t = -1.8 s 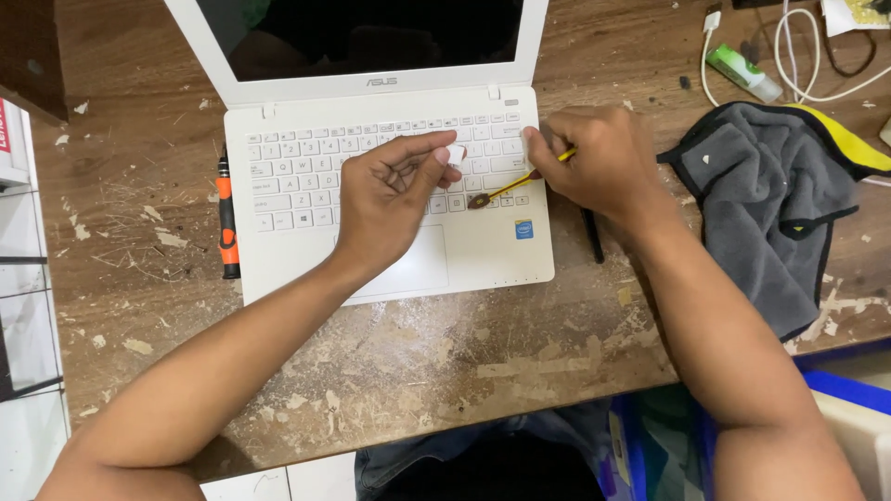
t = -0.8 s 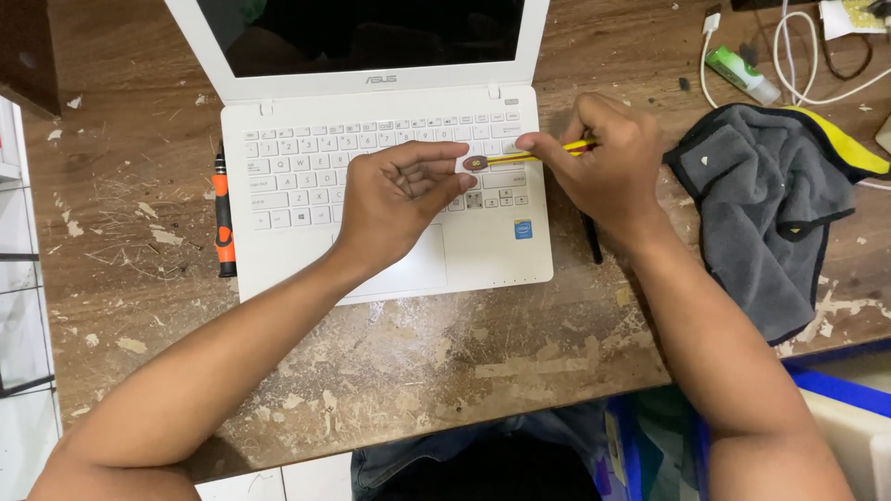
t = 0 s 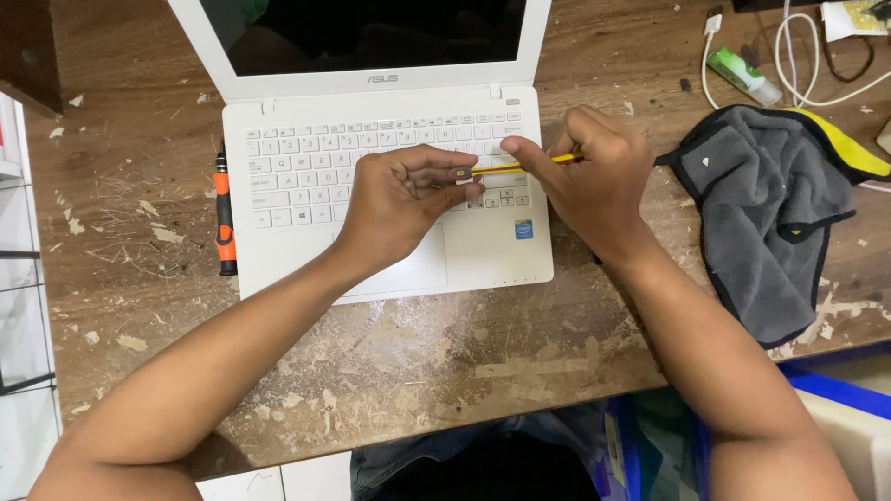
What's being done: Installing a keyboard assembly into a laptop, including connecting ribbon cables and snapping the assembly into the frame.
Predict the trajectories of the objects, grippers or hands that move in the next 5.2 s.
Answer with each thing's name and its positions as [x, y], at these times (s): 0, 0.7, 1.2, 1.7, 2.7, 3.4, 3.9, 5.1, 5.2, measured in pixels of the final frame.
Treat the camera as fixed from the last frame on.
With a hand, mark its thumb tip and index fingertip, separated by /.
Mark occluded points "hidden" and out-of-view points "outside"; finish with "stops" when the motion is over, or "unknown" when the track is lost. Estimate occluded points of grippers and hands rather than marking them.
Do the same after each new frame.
yellow toothbrush: [523, 166] [528, 164] [526, 170] [530, 163] [509, 136] stops
small white keycap: [469, 175] [467, 171] [469, 182] [471, 174] [476, 189] [482, 189] [476, 204] [482, 193] [481, 191]
left hand: [476, 193]/[476, 159] [475, 191]/[474, 158] [475, 199]/[472, 171] [479, 196]/[478, 166] [471, 192]/[468, 195] [469, 194]/[483, 190] [452, 172]/[463, 165] [469, 192]/[479, 181] [471, 195]/[482, 186]
right hand: [503, 132]/[563, 165] [509, 132]/[569, 170] [510, 135]/[564, 168] [527, 118]/[575, 163] [488, 202]/[484, 180] [488, 194]/[479, 179] [486, 227]/[478, 202] [488, 196]/[483, 189] [488, 197]/[483, 188]

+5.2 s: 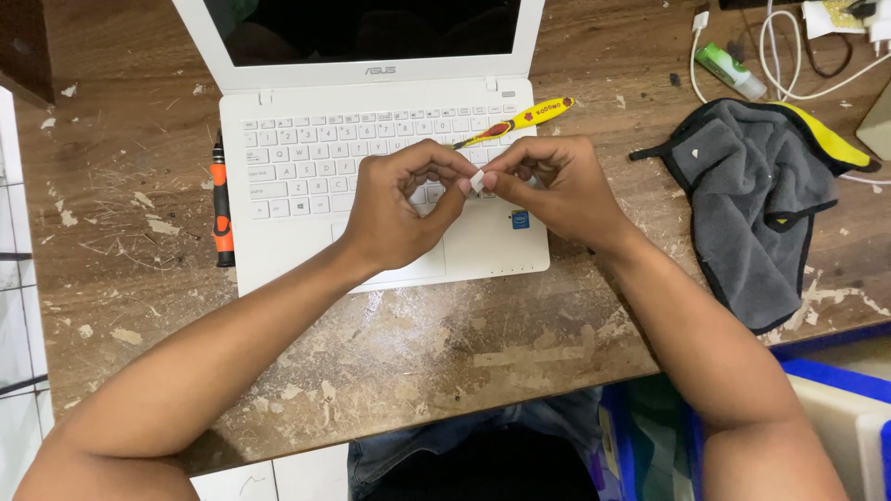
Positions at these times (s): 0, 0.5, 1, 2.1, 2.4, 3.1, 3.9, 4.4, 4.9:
left hand: [467, 183]/[478, 173] [462, 181]/[475, 168] [456, 184]/[472, 174] [443, 196]/[458, 193] [444, 199]/[458, 198] [451, 194]/[460, 197] [453, 217]/[458, 208] [451, 208]/[457, 187] [456, 200]/[456, 189]
right hand: [484, 186]/[479, 177] [484, 189]/[475, 173] [482, 192]/[477, 186] [487, 183]/[480, 173] [481, 188]/[478, 176] [480, 186]/[481, 179] [482, 187]/[482, 185] [493, 176]/[493, 172] [497, 181]/[497, 177]

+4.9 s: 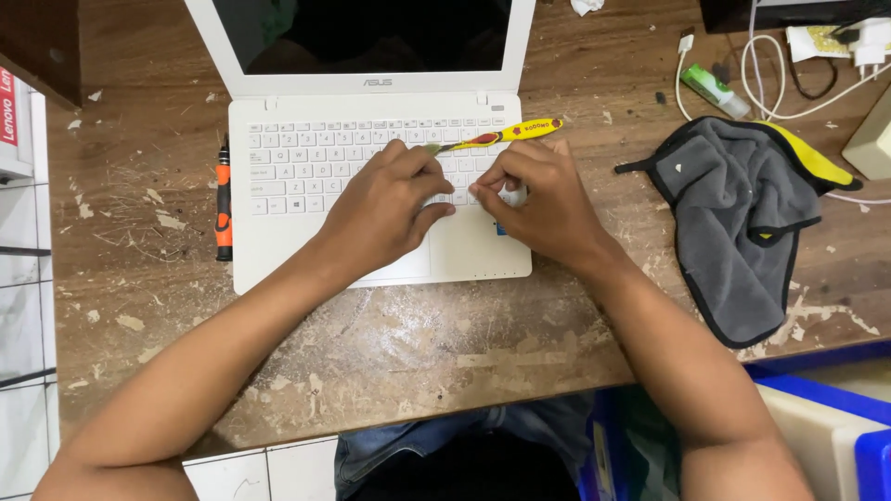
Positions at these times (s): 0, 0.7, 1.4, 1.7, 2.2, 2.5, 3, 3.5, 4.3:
right hand: [483, 189]/[483, 185] [470, 199]/[471, 194] [469, 197]/[468, 191] [471, 197]/[468, 191] [469, 198]/[467, 193] [467, 202]/[461, 190] [466, 203]/[461, 196] [467, 203]/[461, 193] [499, 149]/[488, 140]

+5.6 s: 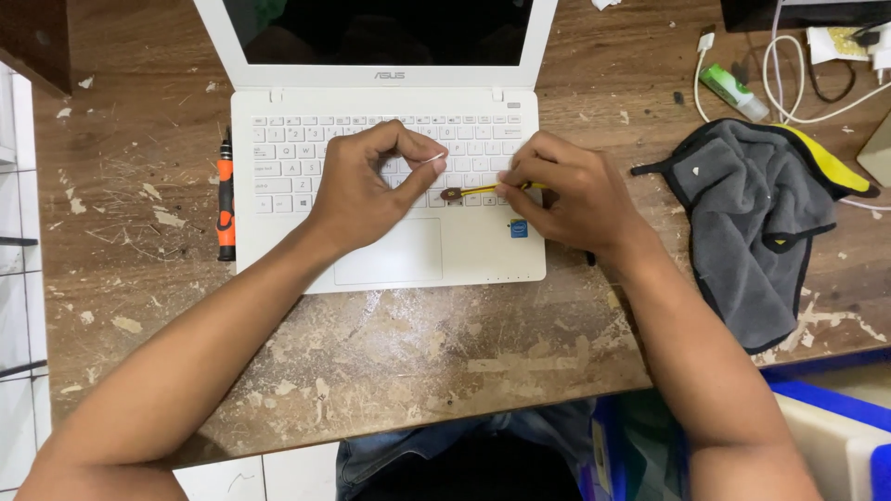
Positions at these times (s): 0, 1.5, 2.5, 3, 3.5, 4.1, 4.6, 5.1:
yellow toothbrush: [512, 186] [555, 182] [517, 193] [500, 180] [511, 175] [514, 180] [505, 184] [505, 184]
small white keycap: [439, 157] [438, 167] [446, 161] [443, 179] [449, 180] [441, 158] [443, 172] [443, 172]
crumpled white tissue: [606, 3] [606, 3] [606, 3] [606, 3] [606, 3] [606, 3] outside outside
left hand: [442, 165]/[432, 164] [445, 183]/[449, 158] [440, 175]/[456, 152] [439, 192]/[452, 169] [444, 195]/[453, 173] [441, 175]/[445, 150] [448, 189]/[448, 163] [449, 188]/[450, 166]
right hand: [509, 185]/[512, 189] [540, 183]/[558, 186] [500, 195]/[518, 195] [494, 177]/[510, 183] [500, 169]/[521, 180] [501, 177]/[517, 178] outside unknown

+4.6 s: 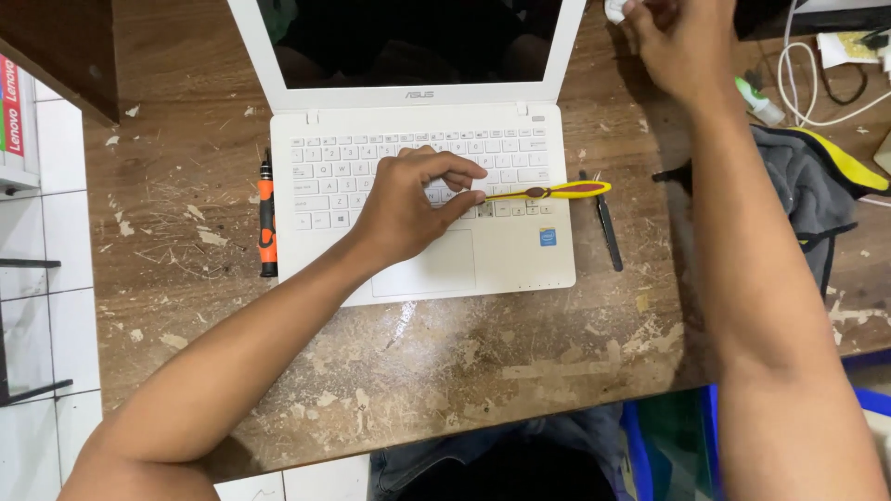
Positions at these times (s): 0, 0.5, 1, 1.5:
crumpled white tissue: [618, 10] [654, 4] outside outside

